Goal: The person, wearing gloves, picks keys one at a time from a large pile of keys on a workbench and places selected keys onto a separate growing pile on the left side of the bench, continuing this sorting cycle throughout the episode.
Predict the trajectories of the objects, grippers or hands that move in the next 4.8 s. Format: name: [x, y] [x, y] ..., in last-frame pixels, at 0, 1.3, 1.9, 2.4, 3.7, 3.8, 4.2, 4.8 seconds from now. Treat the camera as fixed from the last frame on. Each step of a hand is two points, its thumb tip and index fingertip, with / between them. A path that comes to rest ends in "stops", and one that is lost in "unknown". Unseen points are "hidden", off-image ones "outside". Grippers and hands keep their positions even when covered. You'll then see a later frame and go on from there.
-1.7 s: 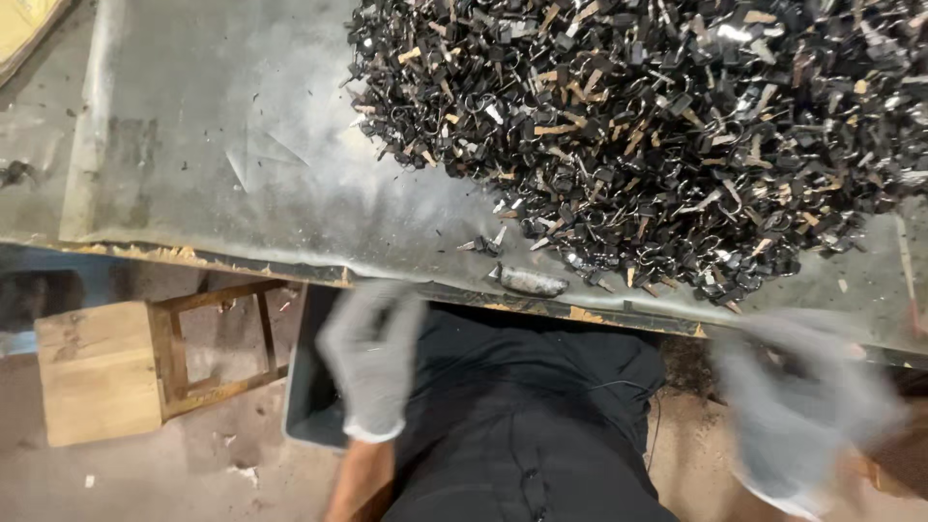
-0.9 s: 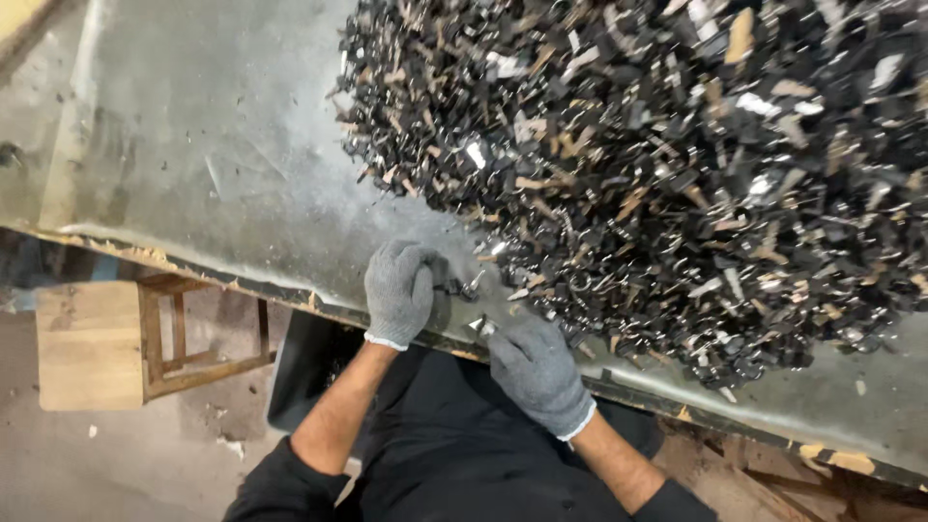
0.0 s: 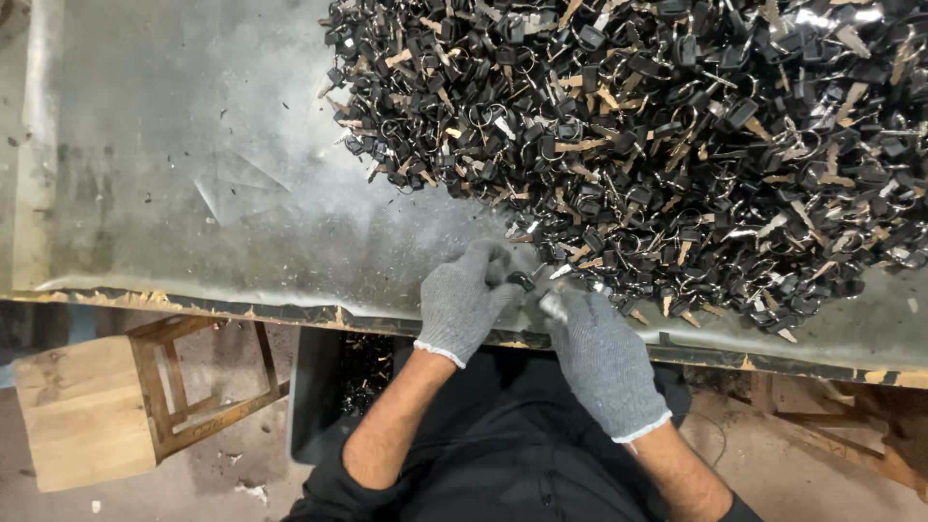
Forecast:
small knife with taped handle: [552, 304] [535, 286] [535, 300] [537, 300] [540, 306] [537, 294] [536, 297] [535, 287]
black-headed keys on a ring: [522, 280] [522, 271] [526, 280] [517, 291] [184, 170] stops
left hand: [518, 290]/[501, 260] [511, 297]/[516, 277] [511, 302]/[504, 303] [493, 292]/[485, 298] [511, 294]/[504, 277] [509, 297]/[511, 287] stops
right hand: [551, 325]/[556, 295] [539, 301]/[548, 290] [542, 312]/[557, 300] [534, 320]/[542, 301] [536, 322]/[552, 297] [532, 312]/[549, 295] [541, 316]/[557, 305] [540, 312]/[546, 302]

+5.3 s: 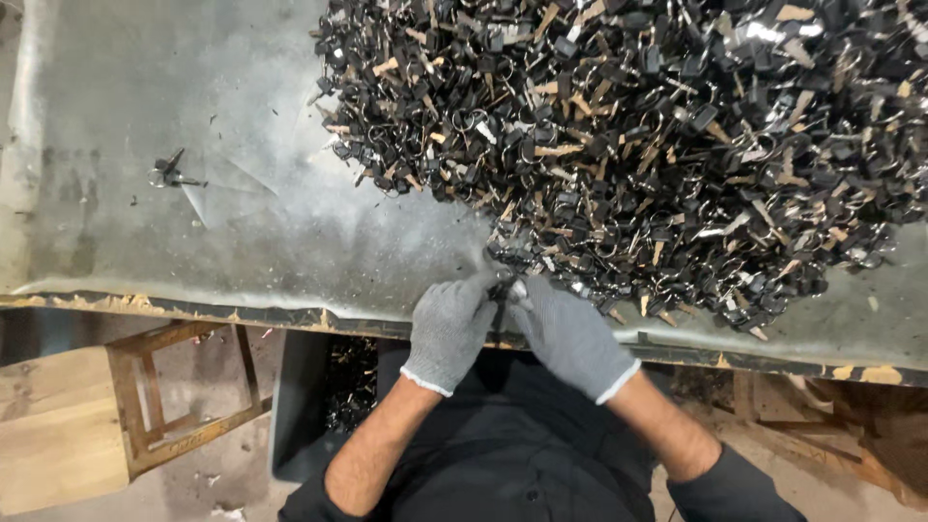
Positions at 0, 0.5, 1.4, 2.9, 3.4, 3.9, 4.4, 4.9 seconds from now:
small knife with taped handle: [518, 293] [515, 305] [546, 298] [519, 295] [524, 284] [518, 298] [517, 295] [517, 290]
left hand: [492, 307]/[497, 282] [494, 310]/[489, 314] [486, 313]/[474, 305] [494, 299]/[496, 285] [496, 302]/[491, 302] [493, 299]/[495, 292] stops
right hand: [512, 315]/[524, 298] [525, 318]/[537, 302] [540, 316]/[555, 300] [511, 311]/[525, 275] [536, 296]/[541, 285] [531, 309]/[539, 305] [524, 307]/[537, 299] [521, 307]/[530, 266]

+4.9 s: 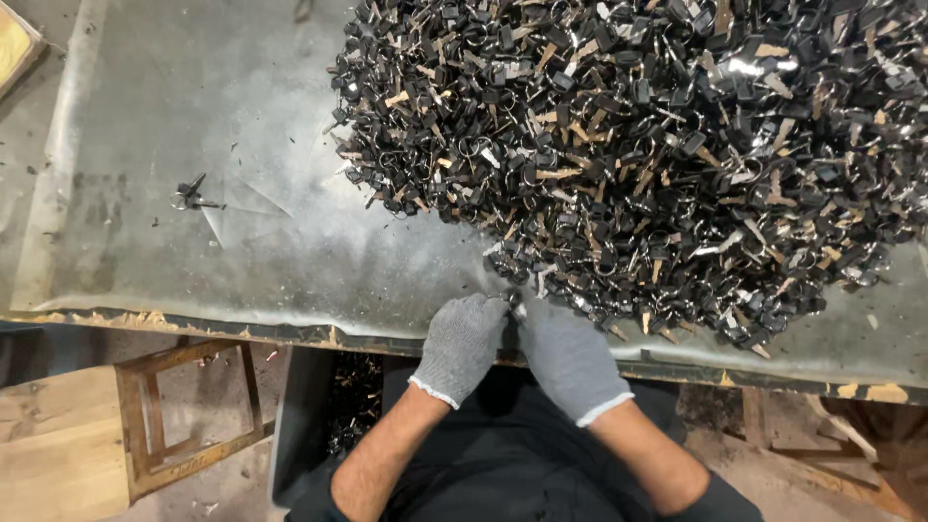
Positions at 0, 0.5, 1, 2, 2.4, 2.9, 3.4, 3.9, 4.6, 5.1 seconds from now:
small knife with taped handle: [521, 310] [525, 312] [518, 318] [524, 308] [531, 321] [526, 312] [532, 301] [551, 309] [546, 310] [538, 315]
left hand: [495, 321]/[498, 313] [495, 318]/[503, 289] [493, 318]/[500, 292] [498, 323]/[497, 317] [496, 318]/[481, 322] [487, 317]/[489, 306] [491, 316]/[486, 317] [497, 317]/[491, 314] [499, 318]/[489, 318] [484, 317]/[483, 317]
right hand: [524, 327]/[533, 287] [530, 327]/[538, 306] [516, 332]/[528, 319] [518, 328]/[532, 306] [532, 337]/[537, 322] [519, 330]/[534, 289] [506, 305]/[541, 266] [517, 326]/[554, 290] [519, 325]/[542, 297] [542, 329]/[532, 280]

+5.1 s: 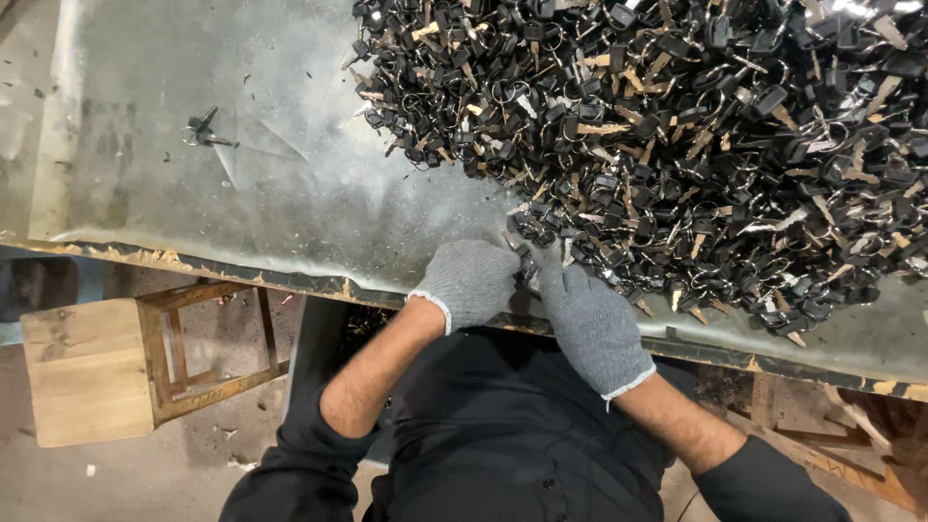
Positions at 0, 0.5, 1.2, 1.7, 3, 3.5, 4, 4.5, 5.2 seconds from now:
small knife with taped handle: [559, 281] [551, 285] [550, 292] [543, 293] [553, 287] [555, 289] [574, 303] [555, 267] [535, 279]
black-headed keys on a ring: [522, 262] [524, 266] [533, 280] [514, 261] [534, 270] [321, 171] [217, 112] stops
black-headed keys on a ring: hidden hidden hidden hidden hidden hidden [548, 263] [537, 259] [524, 264]
left hand: [502, 279]/[500, 278] [510, 277]/[505, 279] [515, 291]/[505, 287] [508, 287]/[503, 281] [515, 289]/[516, 276] [512, 233]/[516, 213] [540, 331]/[541, 302] [518, 279]/[521, 248] [506, 281]/[504, 271]
right hand: [562, 296]/[556, 245] [542, 292]/[556, 263] [549, 308]/[563, 289] [539, 308]/[555, 292] [547, 309]/[567, 294] [535, 297]/[553, 278] [532, 320]/[557, 289] [548, 288]/[563, 270] [530, 299]/[549, 269]

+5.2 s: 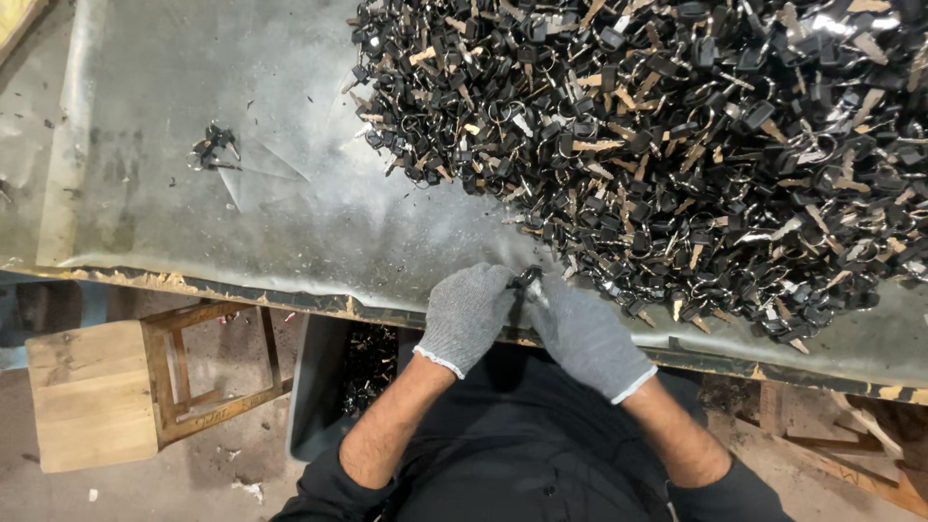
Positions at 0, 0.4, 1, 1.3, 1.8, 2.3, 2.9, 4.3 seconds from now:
left hand: [508, 295]/[505, 284] [511, 291]/[505, 284] [509, 292]/[509, 291] [516, 295]/[512, 280] [511, 295]/[509, 291] [512, 298]/[510, 291] [505, 299]/[511, 276] [507, 267]/[511, 253]
right hand: [532, 312]/[550, 281] [547, 306]/[550, 291] [552, 307]/[554, 296] [541, 310]/[554, 294] [542, 304]/[556, 298] [530, 308]/[542, 261] [523, 303]/[536, 293] [540, 329]/[548, 315]

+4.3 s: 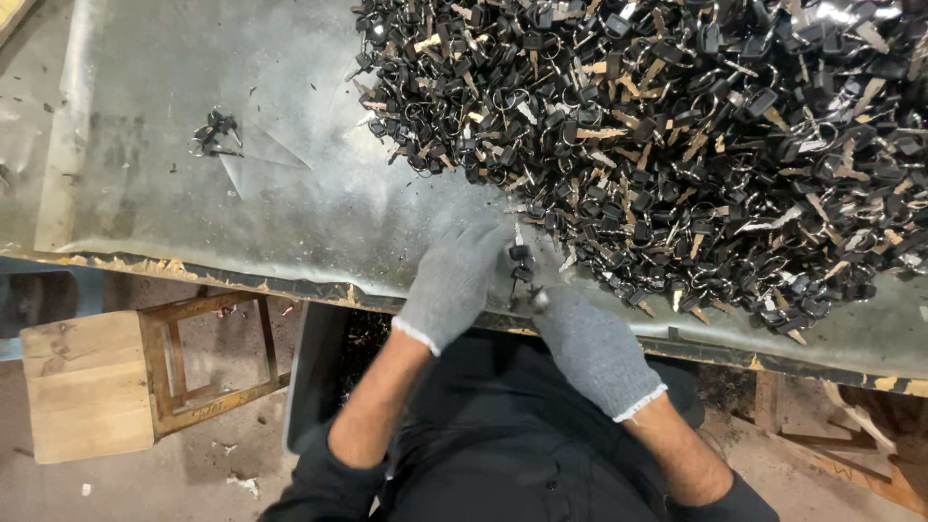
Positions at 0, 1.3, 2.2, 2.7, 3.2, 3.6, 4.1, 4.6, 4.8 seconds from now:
small knife with taped handle: [539, 300] [532, 282] [533, 284] [547, 286] [546, 280] [550, 294] [568, 284] [538, 279] [529, 278]
left hand: [508, 258]/[512, 244] [508, 281]/[514, 252] [514, 296]/[504, 296] [515, 292]/[503, 293] [508, 298]/[512, 288] [498, 285]/[501, 280] [526, 276]/[517, 259] [508, 283]/[503, 267] [509, 280]/[502, 265]
right hand: [540, 321]/[548, 307] [539, 294]/[546, 247] [533, 307]/[546, 279] [544, 306]/[558, 266] [540, 301]/[555, 283] [546, 308]/[561, 285] [559, 302]/[580, 289] [535, 297]/[549, 284] [540, 291]/[550, 281]

